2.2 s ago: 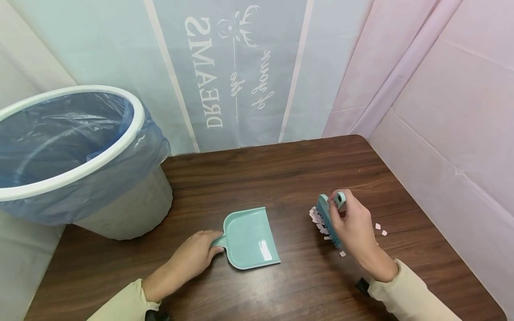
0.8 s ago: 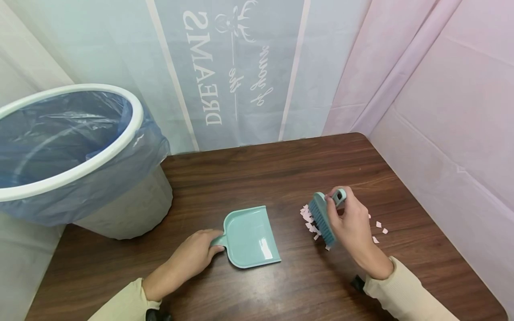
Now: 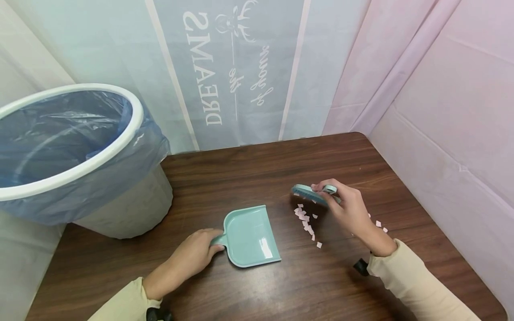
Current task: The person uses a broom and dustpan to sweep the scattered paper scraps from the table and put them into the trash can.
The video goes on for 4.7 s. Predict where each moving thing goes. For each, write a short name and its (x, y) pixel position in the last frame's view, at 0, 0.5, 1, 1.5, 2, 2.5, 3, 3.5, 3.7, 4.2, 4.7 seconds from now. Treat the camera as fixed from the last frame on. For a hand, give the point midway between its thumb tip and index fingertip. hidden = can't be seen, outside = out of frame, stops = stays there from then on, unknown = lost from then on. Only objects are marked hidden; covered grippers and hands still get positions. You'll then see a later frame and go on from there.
teal hand brush: (312, 194) (309, 204) (311, 215) (324, 233) (322, 233) (319, 217) (326, 214) (332, 208) (332, 207) (322, 211) (309, 217)
right hand: (323, 193) (321, 205) (327, 211) (338, 219) (333, 220) (335, 206) (339, 198) (340, 196) (338, 198) (327, 210) (316, 211)

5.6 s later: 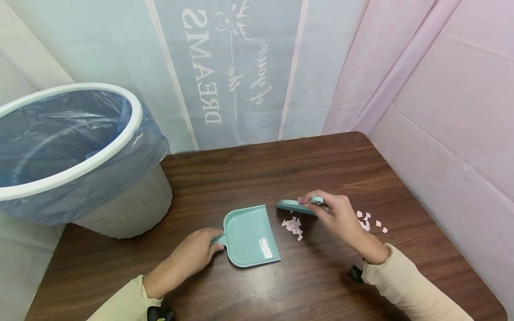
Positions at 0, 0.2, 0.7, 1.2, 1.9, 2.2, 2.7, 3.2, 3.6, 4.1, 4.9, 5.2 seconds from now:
teal hand brush: (298, 207) (298, 214) (316, 209) (315, 210) (291, 211) (280, 214) (273, 225) (278, 218) (285, 219) (277, 223) (312, 215) (320, 214)
pile of pink paper scraps: (293, 226) (293, 227) (293, 229) (293, 229) (288, 225) (279, 229) (266, 231) (260, 235) stops
right hand: (307, 206) (308, 212) (321, 200) (316, 209) (293, 211) (283, 213) (273, 213) (283, 203) (287, 204) (286, 204) (323, 194) (334, 192)

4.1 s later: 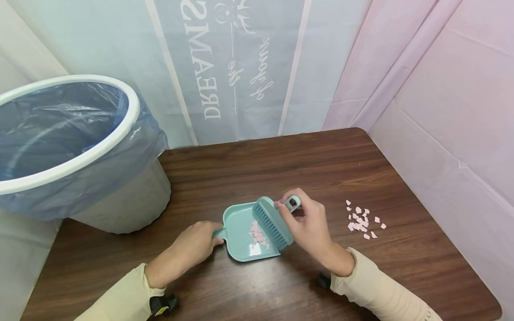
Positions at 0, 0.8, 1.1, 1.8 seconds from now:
mint green dustpan: (248, 233) (245, 231) (245, 231) (238, 213)
teal hand brush: (274, 223) (309, 215) (318, 215) (322, 216)
pile of pink paper scraps: (258, 234) (258, 234) (258, 234) (249, 216)
left hand: (226, 239) (223, 238) (223, 236) (214, 221)
right hand: (283, 205) (321, 195) (332, 193) (336, 195)

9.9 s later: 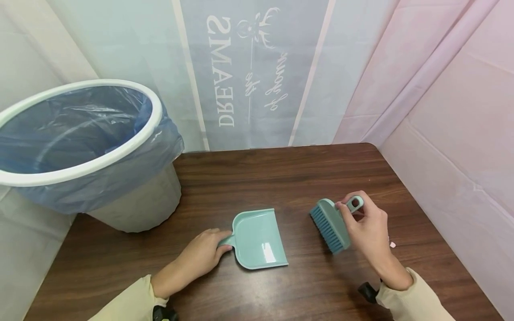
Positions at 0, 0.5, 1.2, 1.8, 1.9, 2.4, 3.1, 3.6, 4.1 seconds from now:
teal hand brush: (333, 225) (360, 216) (405, 224) (394, 228) (387, 230) (374, 231) (354, 226) (339, 225) (325, 225)
pile of pink paper scraps: (392, 244) (392, 244) (392, 244) (392, 244) (370, 238) (365, 236) (346, 233) (330, 232) (317, 234)
right hand: (348, 205) (384, 196) (426, 205) (404, 215) (398, 214) (383, 210) (364, 206) (348, 205) (336, 204)

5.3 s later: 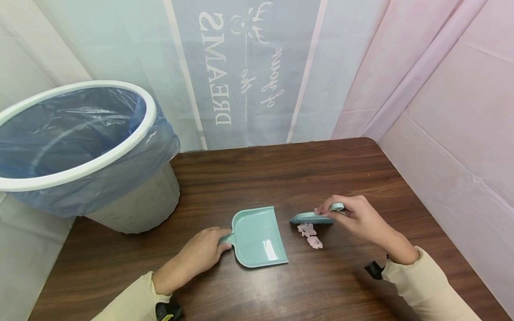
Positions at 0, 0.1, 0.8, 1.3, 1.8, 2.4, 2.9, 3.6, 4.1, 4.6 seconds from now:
teal hand brush: (312, 218) (313, 218) (331, 247) (321, 235) (323, 216) (337, 205) (317, 210) (290, 221) (279, 227) (273, 227)
pile of pink paper scraps: (310, 235) (310, 236) (308, 234) (304, 228) (305, 231) (305, 231) (305, 230) (286, 233) (275, 233) (262, 236)
right hand: (330, 216) (333, 215) (342, 233) (333, 224) (340, 201) (342, 203) (320, 207) (291, 207) (279, 211) (278, 207)

